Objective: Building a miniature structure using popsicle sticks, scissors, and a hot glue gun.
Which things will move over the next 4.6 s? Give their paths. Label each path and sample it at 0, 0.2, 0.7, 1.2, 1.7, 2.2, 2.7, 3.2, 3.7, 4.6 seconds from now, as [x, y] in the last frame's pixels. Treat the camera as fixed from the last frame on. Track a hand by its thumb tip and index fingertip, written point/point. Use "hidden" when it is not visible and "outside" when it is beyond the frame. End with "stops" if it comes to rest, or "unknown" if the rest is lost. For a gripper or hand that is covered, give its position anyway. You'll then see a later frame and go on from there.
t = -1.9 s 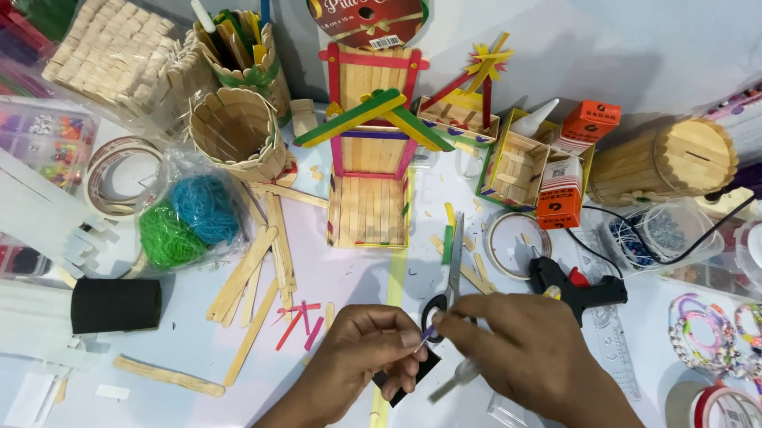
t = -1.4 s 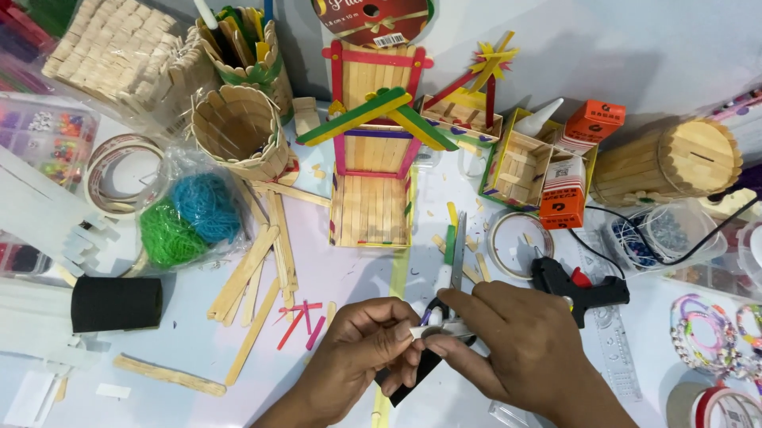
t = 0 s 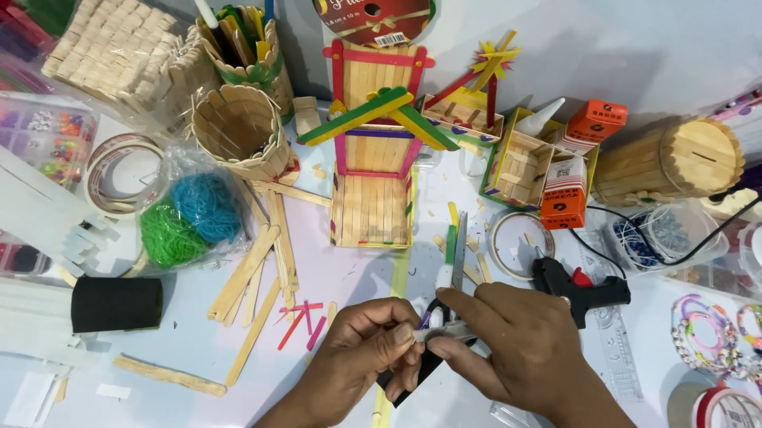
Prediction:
small purple stick piece: [424, 325] [424, 324] [425, 329] [421, 330] [414, 320] [410, 316] [424, 328] [424, 332] [422, 339] [425, 345]
clear and yellow utility knife: [458, 332] [458, 331] [481, 307] [486, 342] [484, 320] [461, 331] [452, 336] [453, 335] [469, 319] [454, 337]
left hand: [412, 326]/[416, 347] [414, 328]/[417, 351] [419, 329]/[421, 352] [410, 322]/[404, 358] [415, 326]/[411, 321] [403, 318]/[412, 314] [420, 332]/[429, 328] [417, 337]/[426, 324] [419, 337]/[429, 334] [421, 341]/[431, 336]
right hand: [435, 339]/[443, 297] [432, 338]/[443, 294] [457, 310]/[463, 275] [436, 332]/[429, 314] [427, 332]/[431, 336] [444, 345]/[434, 312] [423, 344]/[445, 317] [425, 343]/[449, 313] [452, 323]/[467, 303] [430, 348]/[452, 314]

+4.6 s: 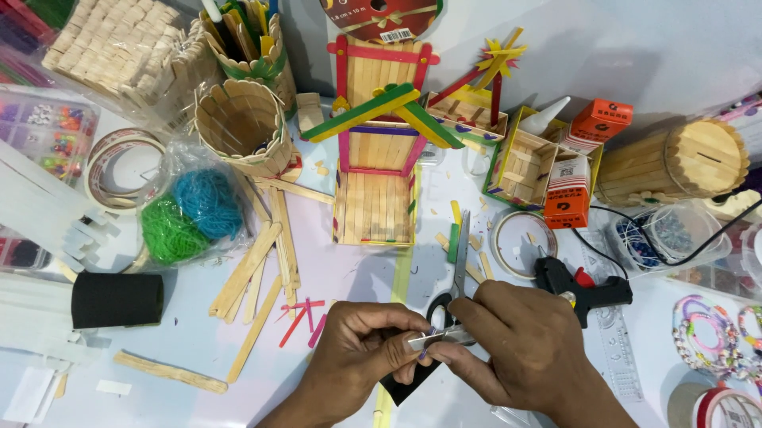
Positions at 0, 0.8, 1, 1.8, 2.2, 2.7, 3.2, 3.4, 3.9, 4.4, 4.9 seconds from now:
small purple stick piece: [426, 344] [434, 337] [433, 326] [434, 325] [430, 325] [429, 317] [425, 340] [424, 340] [411, 398] hidden hidden
clear and yellow utility knife: [456, 335] [501, 303] [496, 294] [497, 309] [504, 309] [493, 330] [486, 332] [482, 329] [448, 351] [453, 357] [299, 338]
left hand: [423, 339]/[432, 334] [430, 338]/[436, 331] [430, 334]/[433, 325] [431, 333]/[434, 323] [442, 340]/[428, 310] [421, 322]/[419, 315] [406, 330]/[413, 340] [397, 308]/[404, 303] [412, 322]/[413, 323] [446, 332]/[451, 335] [315, 281]/[304, 254]
right hand: [432, 346]/[454, 312] [501, 309]/[482, 295] [509, 285]/[475, 299] [444, 317]/[433, 311] [446, 316]/[440, 313] [438, 317]/[440, 319] [434, 327]/[432, 332] [430, 324]/[430, 330] [403, 378]/[414, 387] [415, 367]/[436, 376] [473, 296]/[474, 300]

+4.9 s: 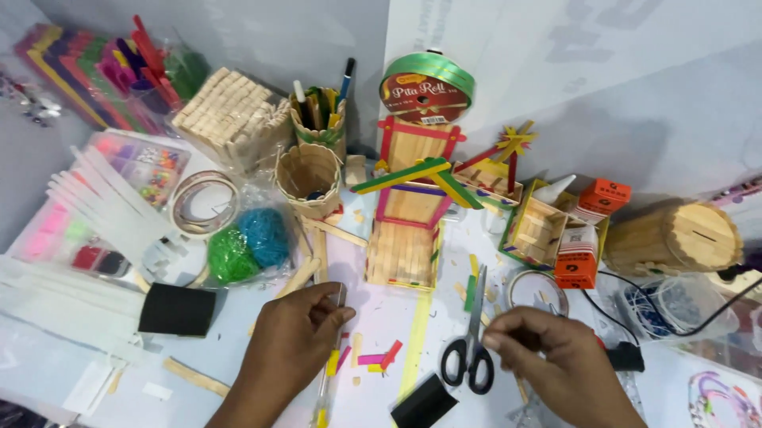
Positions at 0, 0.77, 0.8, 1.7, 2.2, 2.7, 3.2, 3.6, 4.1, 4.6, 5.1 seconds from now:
left hand: [349, 312]/[340, 288] [418, 295]/[443, 236] [419, 295]/[444, 235] [419, 296]/[449, 241] [420, 294]/[448, 245] [420, 295]/[445, 239] stops
right hand: [489, 339]/[490, 344] [435, 281]/[431, 283] [435, 280]/[432, 284] [452, 282]/[436, 286] [447, 279]/[438, 286] [451, 284]/[447, 293] [452, 274]/[448, 283] [447, 273]/[449, 283] [448, 276]/[447, 285] [448, 279]/[444, 288] [471, 264]/[462, 267]

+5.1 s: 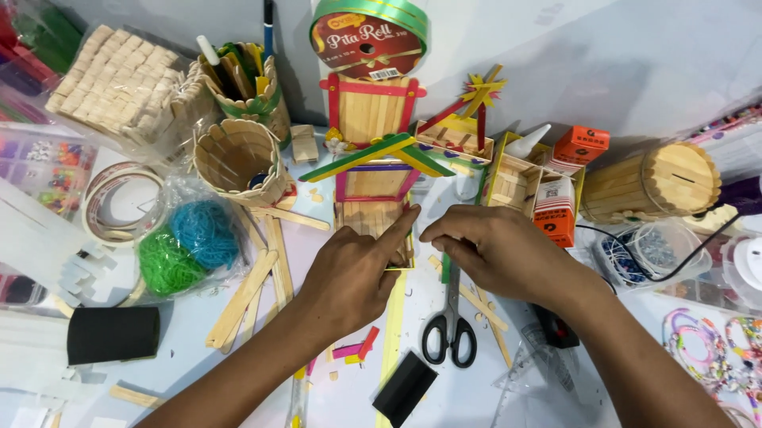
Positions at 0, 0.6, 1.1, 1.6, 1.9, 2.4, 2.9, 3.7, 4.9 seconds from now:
right hand: [439, 239]/[429, 243] [415, 269]/[410, 265] [407, 257]/[408, 262] [410, 248]/[421, 261] [408, 249]/[416, 260] [406, 259]/[413, 261] [409, 254]/[414, 261] [414, 256]/[405, 259] [420, 263]/[408, 264]

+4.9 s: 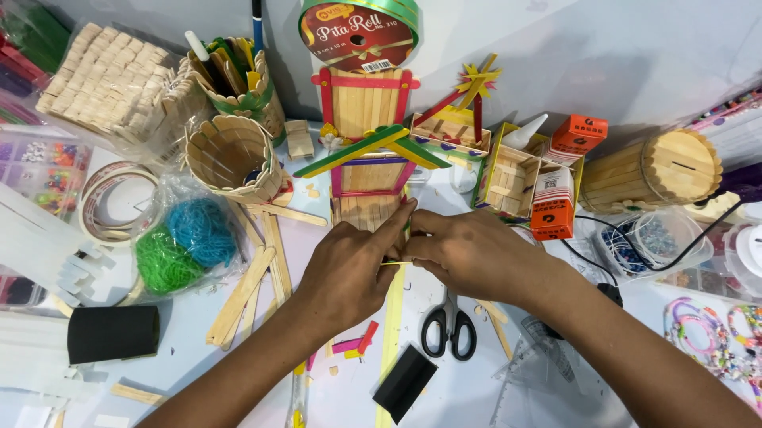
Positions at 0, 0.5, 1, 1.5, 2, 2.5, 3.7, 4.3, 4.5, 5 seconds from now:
left hand: [388, 269]/[408, 202] [389, 266]/[412, 202] [384, 270]/[414, 206] [370, 275]/[404, 211] [369, 272]/[406, 203] [370, 273]/[413, 207] [370, 275]/[414, 213] [374, 276]/[415, 214] [375, 276]/[416, 214] [378, 271]/[416, 218]
right hand: [417, 257]/[405, 258] [427, 256]/[417, 254] [445, 265]/[432, 259] [404, 273]/[391, 263] [399, 272]/[390, 271] [436, 262]/[422, 263] [410, 272]/[398, 274] [412, 272]/[399, 274] [411, 274]/[399, 276] [528, 296]/[526, 270]

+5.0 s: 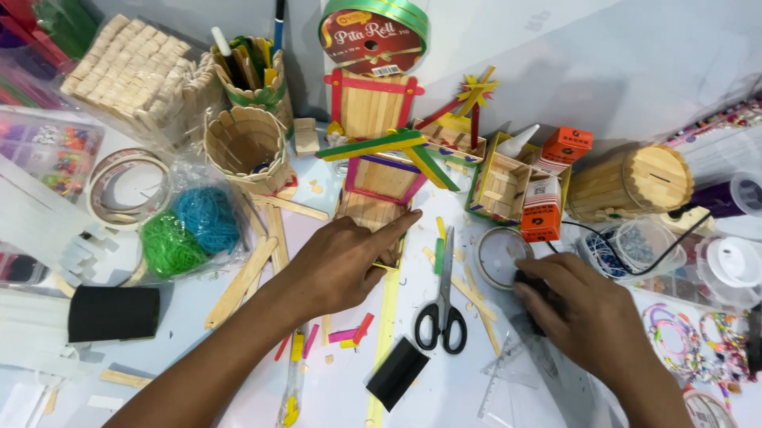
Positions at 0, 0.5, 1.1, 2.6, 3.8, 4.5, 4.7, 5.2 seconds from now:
popsicle stick house with green and yellow roof: [377, 197] [377, 197] [377, 197] [381, 200] [413, 257] [366, 201] stops
left hand: [379, 265]/[418, 214] [380, 268]/[420, 215] [399, 265]/[418, 220] [347, 205]/[342, 193] [377, 281]/[396, 196] [325, 189]/[371, 200] [321, 172]/[380, 181] [324, 160]/[387, 185]
right hand: [520, 292]/[519, 267] [578, 327]/[552, 280] [574, 325]/[545, 282] [411, 229]/[413, 221] [415, 239]/[404, 225] [442, 289]/[436, 267] [423, 296]/[418, 261] [382, 283]/[376, 269]

